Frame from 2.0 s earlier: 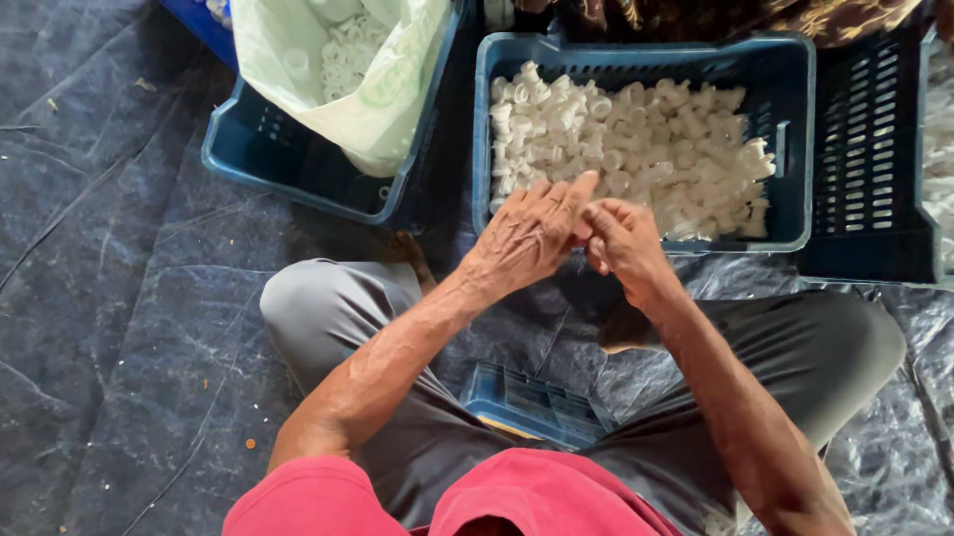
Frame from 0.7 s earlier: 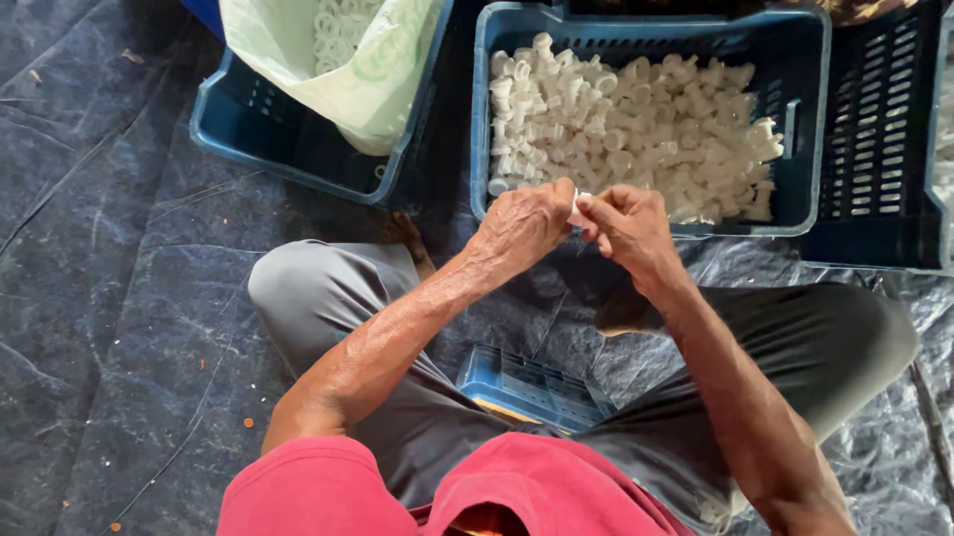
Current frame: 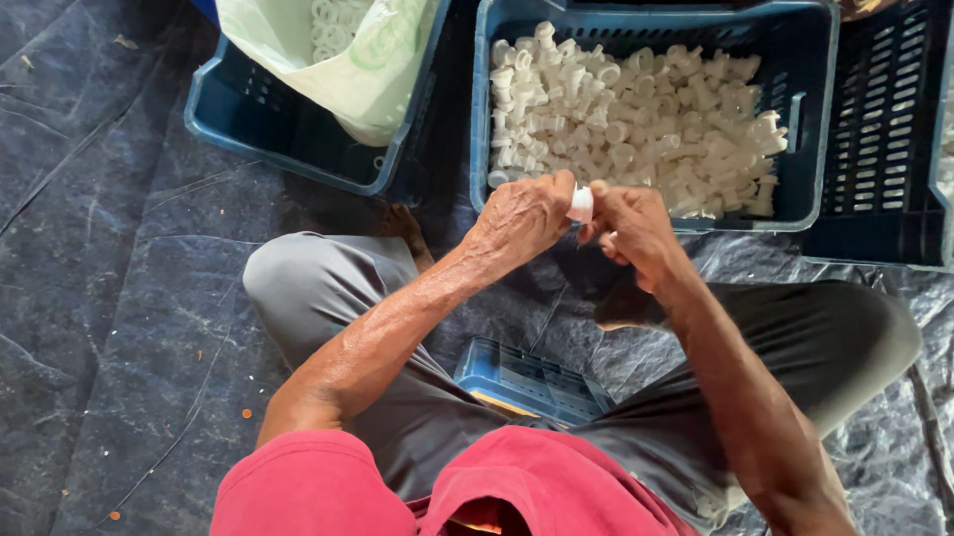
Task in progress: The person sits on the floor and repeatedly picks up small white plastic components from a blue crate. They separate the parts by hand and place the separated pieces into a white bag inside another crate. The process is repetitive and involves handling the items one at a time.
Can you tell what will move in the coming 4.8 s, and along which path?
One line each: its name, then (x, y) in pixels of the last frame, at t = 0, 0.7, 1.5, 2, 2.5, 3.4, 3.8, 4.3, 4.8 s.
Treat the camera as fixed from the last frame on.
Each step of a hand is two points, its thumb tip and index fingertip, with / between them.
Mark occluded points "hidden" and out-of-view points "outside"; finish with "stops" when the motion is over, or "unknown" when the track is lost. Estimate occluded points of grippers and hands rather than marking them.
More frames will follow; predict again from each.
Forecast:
white plastic tap body: (578, 204) (556, 202) (587, 221) (877, 216) hidden hidden hidden hidden hidden
white plastic ring nut: hidden (614, 195) (612, 267) (635, 225) (656, 187) hidden hidden (623, 218) (626, 232)
white plastic tap body: hidden hidden hidden hidden hidden (572, 131) (589, 133) (589, 160) (587, 170)
left hand: (562, 213)/(555, 194) (550, 222)/(547, 206) (575, 240)/(598, 190) (585, 208)/(602, 157) (489, 81)/(499, 80) (535, 123)/(519, 104) (585, 130)/(587, 117) (578, 137)/(571, 152) (580, 136)/(564, 158)
right hand: (594, 186)/(583, 201) (606, 213)/(602, 189) (591, 224)/(582, 232) (904, 179)/(906, 180) (639, 159)/(642, 162) (561, 154)/(584, 142) (632, 131)/(639, 105) (599, 165)/(594, 144) (602, 148)/(583, 159)

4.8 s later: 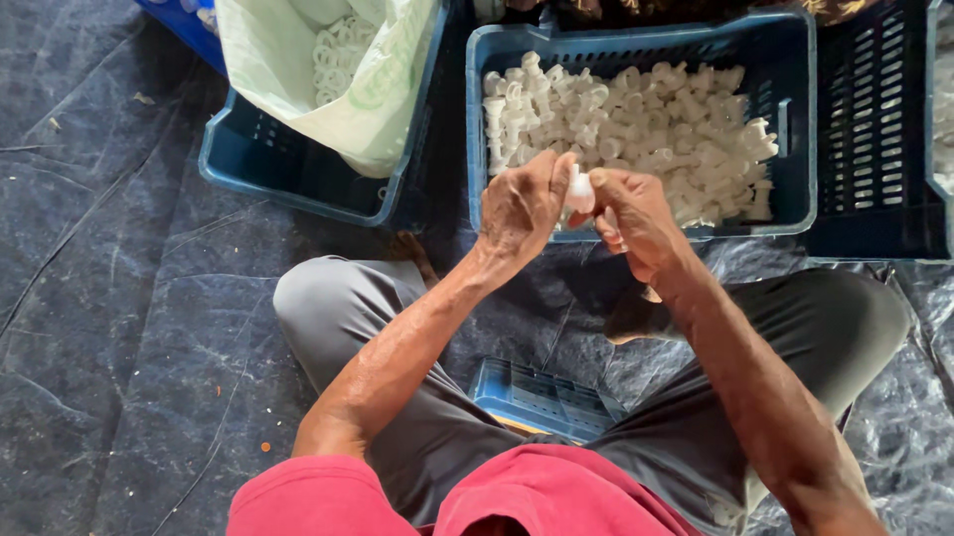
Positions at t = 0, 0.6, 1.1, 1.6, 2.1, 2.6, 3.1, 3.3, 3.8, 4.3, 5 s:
white plastic ring nut: (622, 246) (635, 248) (616, 240) (606, 222) (625, 224) (645, 227) (631, 227) (596, 260) (650, 240) (714, 214) (699, 206)
white plastic tap body: (578, 189) (573, 192) (576, 203) (557, 204) (578, 184) (556, 189) (532, 170) (510, 170) outside hidden hidden
white plastic ring nut: hidden hidden hidden hidden hidden (620, 169) (610, 193) (577, 238) (639, 220) (714, 198) (702, 183)
left hand: (568, 158)/(556, 179) (570, 163)/(550, 181) (571, 171)/(551, 187) (549, 156)/(545, 204) (580, 194)/(569, 180) (542, 175)/(532, 210) (520, 172)/(510, 160) (502, 169)/(487, 158) (916, 89)/(900, 40) (548, 157)/(546, 158) (551, 149)/(538, 147)
right hand: (591, 168)/(575, 179) (603, 204)/(596, 169) (607, 178)/(570, 192) (564, 223)/(567, 184) (596, 191)/(588, 166) (622, 185)/(622, 144) (624, 170)/(599, 174) (586, 220)/(563, 221) (573, 208)/(555, 215) (722, 159)/(729, 152) (712, 140)/(704, 149)

